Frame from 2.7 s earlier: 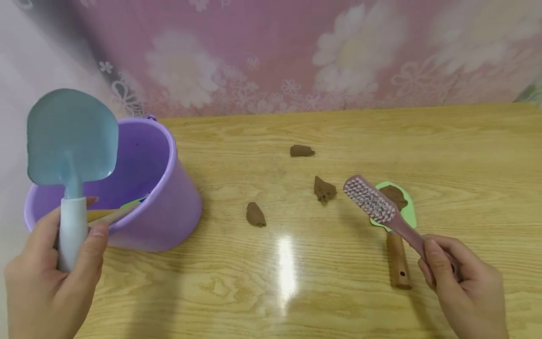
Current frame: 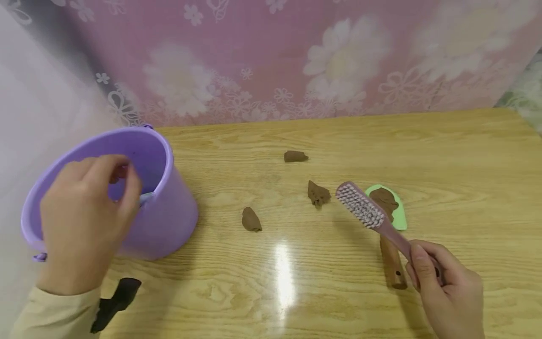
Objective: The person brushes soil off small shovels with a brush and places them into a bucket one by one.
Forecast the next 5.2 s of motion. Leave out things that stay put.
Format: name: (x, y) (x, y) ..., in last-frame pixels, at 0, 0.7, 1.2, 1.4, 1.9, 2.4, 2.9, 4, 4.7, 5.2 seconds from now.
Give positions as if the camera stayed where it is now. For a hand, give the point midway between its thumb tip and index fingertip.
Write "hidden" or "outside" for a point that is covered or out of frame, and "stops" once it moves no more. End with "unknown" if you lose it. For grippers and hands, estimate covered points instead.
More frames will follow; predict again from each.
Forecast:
green shovel with wooden handle: (388, 235) (388, 235) (388, 235) (387, 232) (380, 231) (303, 238) (303, 245) stops
mauve scrubbing brush: (390, 232) (439, 218) (432, 219) (429, 220) (423, 222) (391, 228) (342, 236) (350, 225) (335, 252) (346, 240)
large brown lump of soil: (384, 201) (384, 201) (384, 201) (380, 206) (379, 207) (305, 207) (312, 203) (308, 219) (312, 211) (319, 207)
right hand: (418, 250) (463, 239) (457, 239) (453, 239) (445, 243) (416, 248) (371, 248) (378, 236) (361, 258) (378, 249)

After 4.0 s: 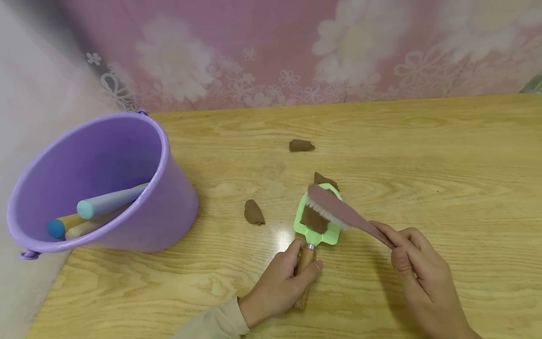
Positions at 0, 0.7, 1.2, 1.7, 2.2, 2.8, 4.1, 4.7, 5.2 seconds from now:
mauve scrubbing brush: (360, 223) (342, 250) (355, 239) (353, 245) (357, 241) (360, 237) (363, 236) (366, 233) (367, 233)
large brown lump of soil: (315, 218) (320, 209) (327, 204) (323, 206) (326, 205) (328, 203) (330, 203) stops
right hand: (390, 236) (371, 258) (389, 250) (385, 254) (391, 253) (396, 249) (398, 249) stops

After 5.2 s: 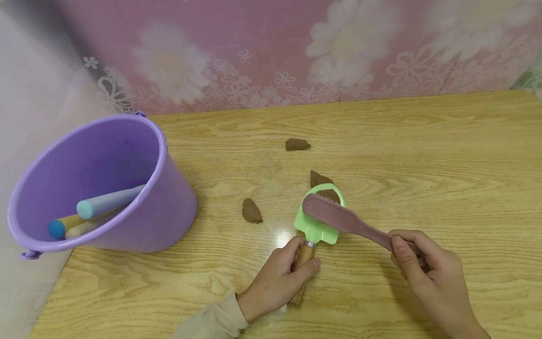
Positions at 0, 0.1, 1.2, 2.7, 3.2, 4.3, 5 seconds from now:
mauve scrubbing brush: (362, 229) (360, 231) (354, 241) (359, 232) (365, 228) (359, 235) (365, 229)

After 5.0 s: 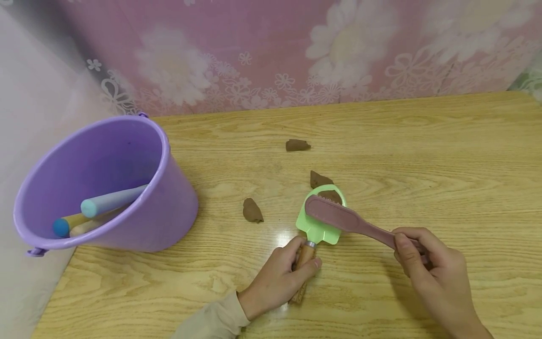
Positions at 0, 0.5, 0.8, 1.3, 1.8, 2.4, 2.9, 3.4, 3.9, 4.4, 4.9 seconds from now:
mauve scrubbing brush: (365, 228) (363, 230) (358, 235) (362, 230) (356, 237) (362, 231) (364, 229) (361, 232) (359, 233) (382, 218) (363, 232)
large brown lump of soil: (329, 198) (330, 200) (329, 203) (330, 200) (328, 204) (330, 200) (331, 199) (329, 201) (328, 202) (326, 209) (328, 200)
right hand: (399, 241) (397, 242) (392, 244) (398, 240) (395, 244) (399, 242) (399, 241) (400, 241) (395, 243) (415, 235) (397, 241)

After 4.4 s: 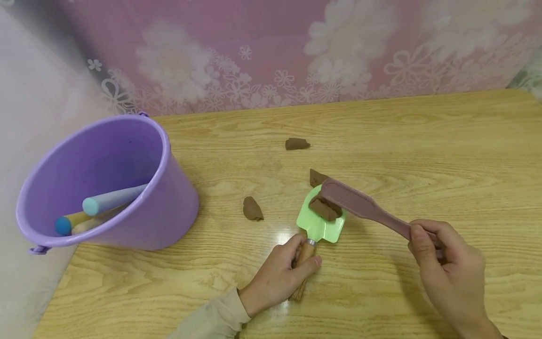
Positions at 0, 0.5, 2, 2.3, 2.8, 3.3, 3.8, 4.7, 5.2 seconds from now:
mauve scrubbing brush: (381, 216) (363, 229) (377, 216) (375, 216) (372, 219) (376, 218) (387, 211) (392, 218) (385, 216)
large brown lump of soil: (325, 207) (327, 198) hidden hidden hidden hidden (332, 194) (323, 191) (323, 192)
right hand: (413, 232) (395, 237) (410, 234) (408, 235) (402, 237) (408, 232) (419, 226) (424, 233) (420, 230)

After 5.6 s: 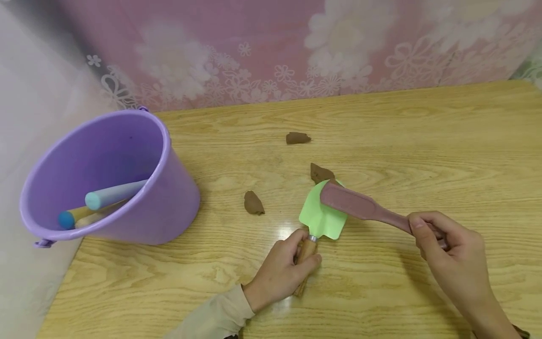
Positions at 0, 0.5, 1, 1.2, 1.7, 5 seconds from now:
green shovel with wooden handle: (314, 235) (315, 235) (312, 232) (310, 231) (311, 231) (114, 168)
mauve scrubbing brush: (380, 215) (398, 204) (400, 203) (404, 202) (401, 204) (392, 210)
large brown lump of soil: (333, 191) (345, 197) stops
left hand: (324, 252) (324, 252) (321, 251) (321, 249) (322, 249) (110, 190)
right hand: (419, 223) (433, 217) (430, 216) (434, 215) (434, 217) (424, 223)

